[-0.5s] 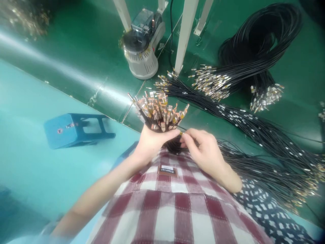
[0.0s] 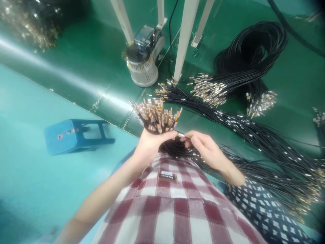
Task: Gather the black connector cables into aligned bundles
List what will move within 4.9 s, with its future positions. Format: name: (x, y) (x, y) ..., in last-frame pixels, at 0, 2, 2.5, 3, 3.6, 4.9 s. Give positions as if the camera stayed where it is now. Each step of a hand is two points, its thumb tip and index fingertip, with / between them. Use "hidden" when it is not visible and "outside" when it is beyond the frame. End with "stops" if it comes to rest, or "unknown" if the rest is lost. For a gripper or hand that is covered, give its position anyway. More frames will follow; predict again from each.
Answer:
bundle of black connector cables: (175, 147) (212, 161) (209, 159) (209, 156) (204, 157) (219, 155)
single black connector cable: (184, 136) hidden hidden hidden (182, 131) (173, 137)
left hand: (177, 133)/(172, 129) (158, 140)/(155, 139) (155, 129)/(154, 127) (155, 133)/(154, 132) (165, 131)/(164, 122) (169, 134)/(168, 131)

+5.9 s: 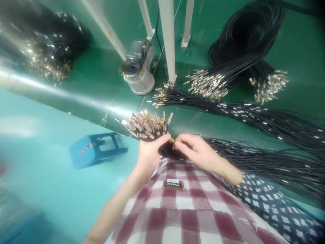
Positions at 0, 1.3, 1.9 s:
bundle of black connector cables: (218, 149) (216, 154) (225, 154)
single black connector cable: (175, 141) (175, 142) (183, 130)
left hand: (170, 136)/(164, 131) (170, 137)/(163, 130) (165, 132)/(165, 131)
right hand: (175, 143)/(177, 152) (175, 143)/(176, 151) (185, 135)/(181, 136)

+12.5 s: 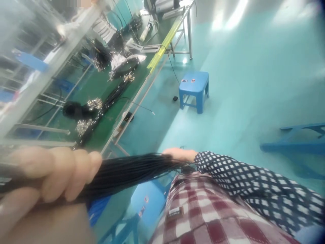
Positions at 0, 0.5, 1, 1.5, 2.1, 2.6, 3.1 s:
bundle of black connector cables: (129, 171) (136, 172) (145, 158) (136, 160) (135, 164) (135, 156) (127, 158)
right hand: (171, 159)/(166, 157) (181, 147)/(176, 144) (166, 168)/(161, 152) (170, 151)/(166, 145) (160, 164)/(157, 157) (164, 140)/(162, 138) (150, 178)/(146, 174)

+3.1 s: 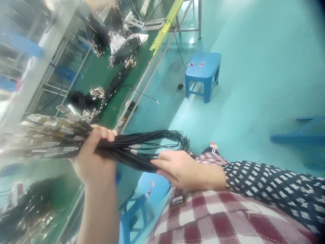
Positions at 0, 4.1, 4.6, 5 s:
bundle of black connector cables: (132, 150) (134, 150) (108, 177) (165, 153)
left hand: (104, 133)/(99, 133) (80, 144)/(70, 146) unknown
right hand: (156, 170)/(151, 165) (192, 132)/(191, 132) (119, 199)/(115, 185) unknown

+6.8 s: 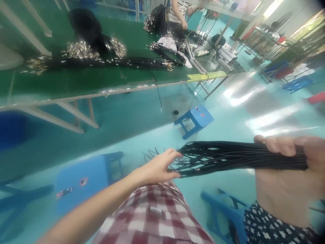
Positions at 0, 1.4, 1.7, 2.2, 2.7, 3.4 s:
bundle of black connector cables: (229, 156) (236, 179) (244, 186) (256, 168) (220, 167) (262, 181)
left hand: (179, 175)/(184, 161) (176, 163)/(175, 160) (193, 171)/(196, 169) (192, 136)/(191, 137) (206, 196)/(201, 184) (195, 179)/(198, 171)

